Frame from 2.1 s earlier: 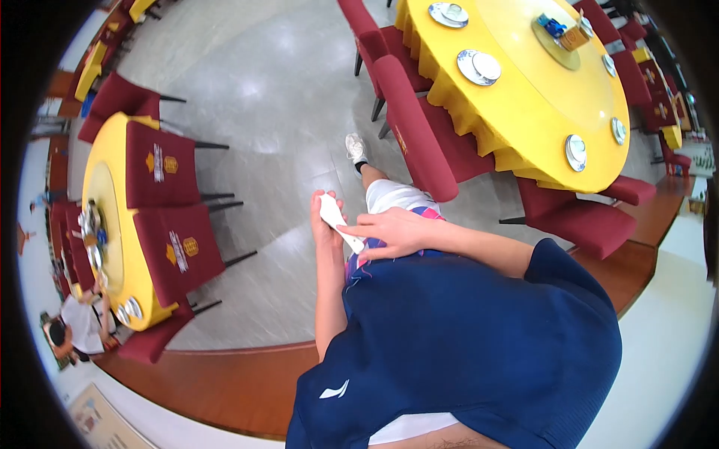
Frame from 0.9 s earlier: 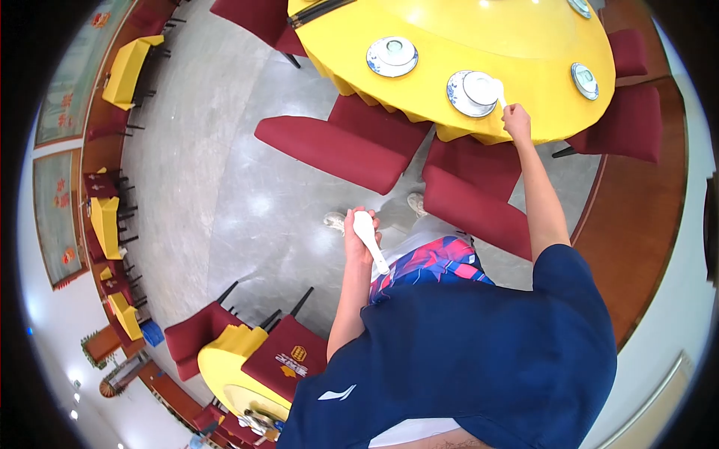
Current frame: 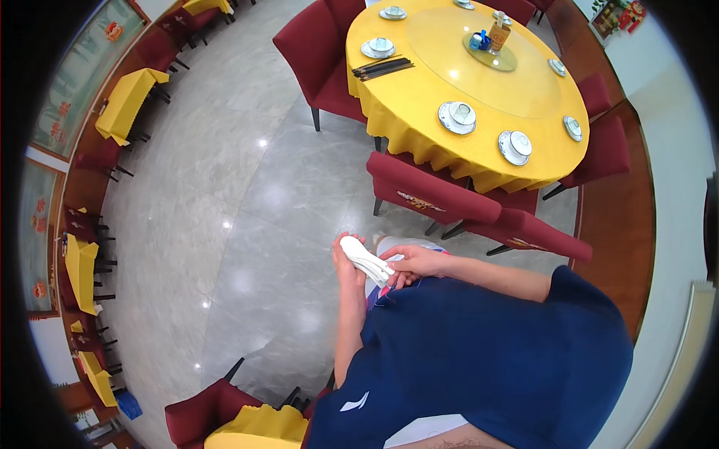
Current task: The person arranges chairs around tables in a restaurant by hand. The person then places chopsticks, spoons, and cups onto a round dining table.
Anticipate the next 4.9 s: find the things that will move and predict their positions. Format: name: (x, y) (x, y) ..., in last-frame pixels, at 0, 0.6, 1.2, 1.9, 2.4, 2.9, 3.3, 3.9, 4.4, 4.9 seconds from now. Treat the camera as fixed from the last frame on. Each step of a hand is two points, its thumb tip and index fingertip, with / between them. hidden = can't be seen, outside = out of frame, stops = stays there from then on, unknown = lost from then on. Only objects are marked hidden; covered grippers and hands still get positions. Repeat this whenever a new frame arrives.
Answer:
bunch of white ceramic spoons: (365, 259) (302, 211) (321, 115) (391, 78) (407, 66) (408, 68) (407, 68) (400, 64) stops
small clear glass cup: (463, 111) (463, 111) (463, 111) (463, 111) (463, 111) (463, 111) (463, 111) (463, 111) (468, 102) (362, 65)
left hand: (331, 240)/(346, 232) (277, 187)/(286, 188) (327, 86)/(331, 92) (404, 68)/(401, 67) (413, 55)/(414, 56) (415, 57)/(416, 56) (413, 58)/(418, 53) (388, 63)/(392, 52) (347, 80)/(351, 73) (329, 66)/(336, 70)
right hand: (390, 263)/(381, 261) (298, 196)/(299, 190) (325, 103)/(327, 90) (378, 67)/(395, 70) (395, 52)/(406, 57) (399, 54)/(409, 59) (397, 56)/(410, 59) (439, 87)/(454, 85) (461, 106)/(473, 105) (360, 77)/(375, 84)

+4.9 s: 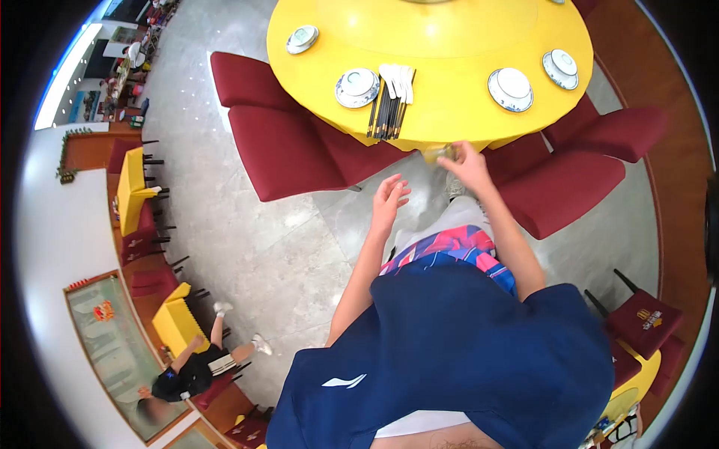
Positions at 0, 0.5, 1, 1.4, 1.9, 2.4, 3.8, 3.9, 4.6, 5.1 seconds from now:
small clear glass cup: (442, 154) (439, 165) (427, 83) (420, 61) (434, 61) stops
small clear glass cup: (356, 79) (356, 79) (356, 79) (356, 79) (353, 78) (401, 49) (420, 61) stops
small clear glass cup: (301, 36) (301, 36) (301, 36) (301, 36) (301, 36) (301, 36) (303, 35) (302, 35) (374, 107) (419, 129)
left hand: (399, 184)/(401, 176) (346, 283)/(349, 280) (357, 256)/(360, 257) (347, 166)/(338, 162) (354, 81)/(347, 70) (404, 50)/(400, 37) (305, 38)/(298, 29) (306, 34)/(299, 28) (362, 99)/(358, 99) (421, 125)/(408, 115)
right hand: (440, 161)/(454, 149) (435, 174)/(442, 156) (422, 89)/(430, 75) (416, 67)/(429, 51) (473, 157)/(493, 144) (491, 268)/(506, 267) (424, 236)/(429, 238) (424, 243)/(429, 244) (561, 85)/(566, 80) (560, 60)/(561, 60)

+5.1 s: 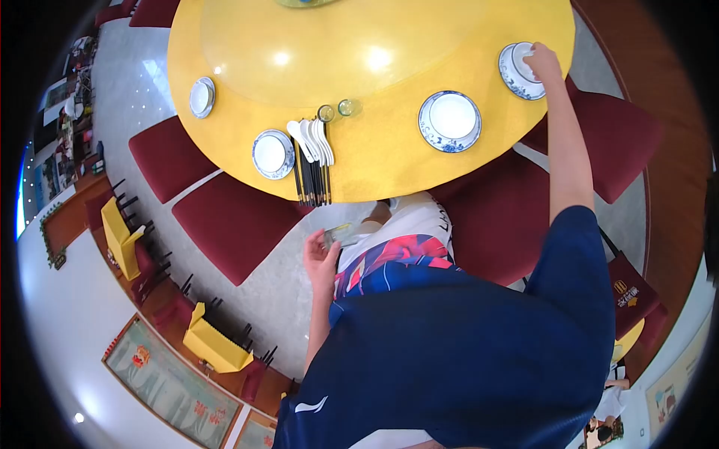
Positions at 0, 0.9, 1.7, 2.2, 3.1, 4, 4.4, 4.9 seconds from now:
small clear glass cup: (335, 236) (370, 100) (365, 102) (365, 102) (365, 102) (365, 102) (365, 102) hidden
small clear glass cup: (527, 57) (390, 95) (385, 103) (385, 103) hidden hidden hidden hidden
left hand: (334, 242)/(320, 229) (383, 108)/(362, 80) (329, 289)/(316, 278) (303, 318)/(302, 314) (250, 315)/(251, 312) (161, 216)/(164, 213) (156, 195)/(160, 195) (138, 188)/(141, 188)
right hand: (527, 61)/(529, 56) (399, 99)/(385, 81) (381, 269)/(374, 258) (318, 286)/(314, 274) (188, 248)/(168, 235) (164, 216)/(151, 203) (144, 194)/(138, 177) (130, 142)/(132, 131)

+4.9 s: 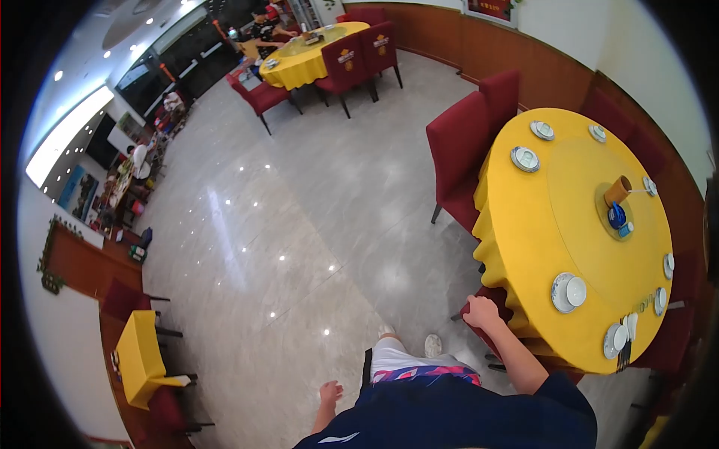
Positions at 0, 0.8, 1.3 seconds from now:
left hand: (336, 381)/(337, 381) (348, 217)/(351, 219) (343, 173)/(343, 177)
right hand: (467, 315)/(473, 299) (404, 264)/(409, 260) (436, 144)/(446, 152)

